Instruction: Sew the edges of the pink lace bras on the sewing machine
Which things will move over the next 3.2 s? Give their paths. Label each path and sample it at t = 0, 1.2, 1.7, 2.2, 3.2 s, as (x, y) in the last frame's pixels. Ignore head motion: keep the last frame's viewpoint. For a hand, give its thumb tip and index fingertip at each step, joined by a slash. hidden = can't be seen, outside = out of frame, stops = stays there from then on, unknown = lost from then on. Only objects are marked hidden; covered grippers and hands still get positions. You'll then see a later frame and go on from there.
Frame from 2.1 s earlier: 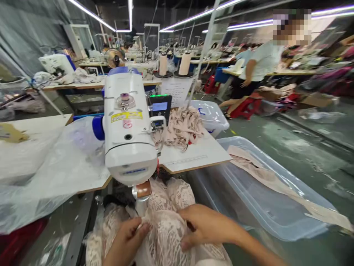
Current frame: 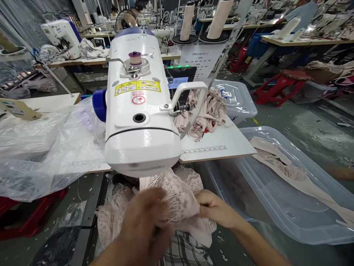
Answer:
pink lace bra: (174, 199) (154, 199) (151, 194) (157, 187) (153, 200)
left hand: (167, 219)/(168, 203) (134, 168)/(125, 180) (128, 170)/(127, 183) (133, 171)/(129, 175) (136, 173)/(135, 180)
right hand: (193, 212)/(197, 227) (159, 171)/(162, 172) (174, 167)/(164, 162) (186, 166)/(182, 166) (152, 173)/(162, 178)

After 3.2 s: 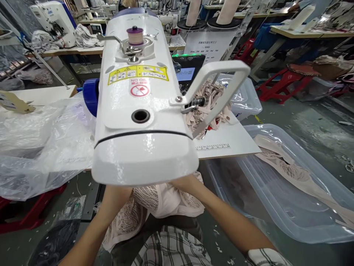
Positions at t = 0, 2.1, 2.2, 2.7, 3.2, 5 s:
pink lace bra: (152, 199) (134, 221) stops
right hand: (152, 174)/(163, 179) (224, 169)/(217, 151) (228, 171)/(223, 149) unknown

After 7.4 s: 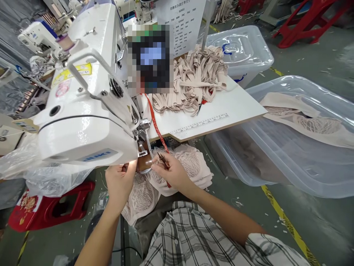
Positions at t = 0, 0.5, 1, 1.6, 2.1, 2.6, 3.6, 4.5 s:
thread snips on red cord: (163, 160) (137, 158) (205, 167) (153, 172) hidden hidden hidden hidden
right hand: (153, 166)/(154, 165) (135, 157)/(133, 153) (195, 177)/(202, 177) (155, 165)/(153, 177) (201, 154)/(202, 148) (195, 157)/(194, 151) (141, 151)/(144, 156) (202, 157)/(204, 160)

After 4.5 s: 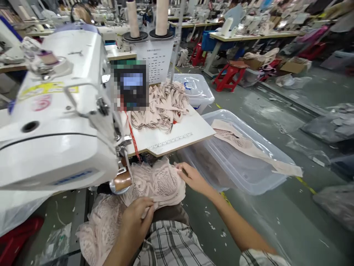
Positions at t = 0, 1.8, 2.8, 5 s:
pink lace bra: (102, 229) (124, 202) (81, 244) (81, 244)
pink lace bra: (156, 185) (156, 185) (157, 195) (158, 216)
left hand: (152, 208)/(155, 205) (101, 184)/(102, 184) (145, 223)/(143, 204) (144, 213)/(138, 224)
right hand: (177, 172)/(179, 175) (132, 174)/(141, 180) (185, 173)/(188, 169) (173, 234)/(165, 212)

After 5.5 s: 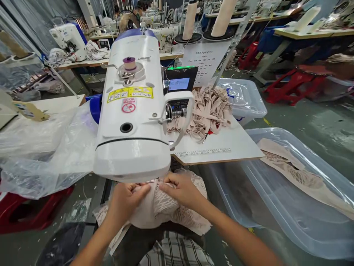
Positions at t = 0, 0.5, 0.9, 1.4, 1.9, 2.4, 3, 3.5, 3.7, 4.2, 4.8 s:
pink lace bra: (155, 203) (155, 200) (151, 201) (160, 199) (162, 201) (153, 199) (150, 196) (154, 190) (150, 192) (159, 191) (153, 214)
left hand: (149, 186)/(146, 194) (138, 177)/(136, 182) (134, 177)/(133, 184) (135, 178)/(121, 187) outside/(192, 227) (145, 181)/(140, 191) (133, 171)/(127, 183) (125, 172)/(125, 183) (130, 173)/(129, 185) (128, 175)/(126, 183) (148, 191)/(145, 201)
right hand: (159, 186)/(166, 191) (153, 175)/(157, 177) (163, 199)/(156, 178) (178, 202)/(180, 209) (183, 252)/(182, 261) (157, 185)/(164, 189) (156, 175)/(162, 177) (158, 172)/(162, 173) (161, 170)/(161, 167) (181, 180)/(173, 173) (157, 192)/(162, 198)

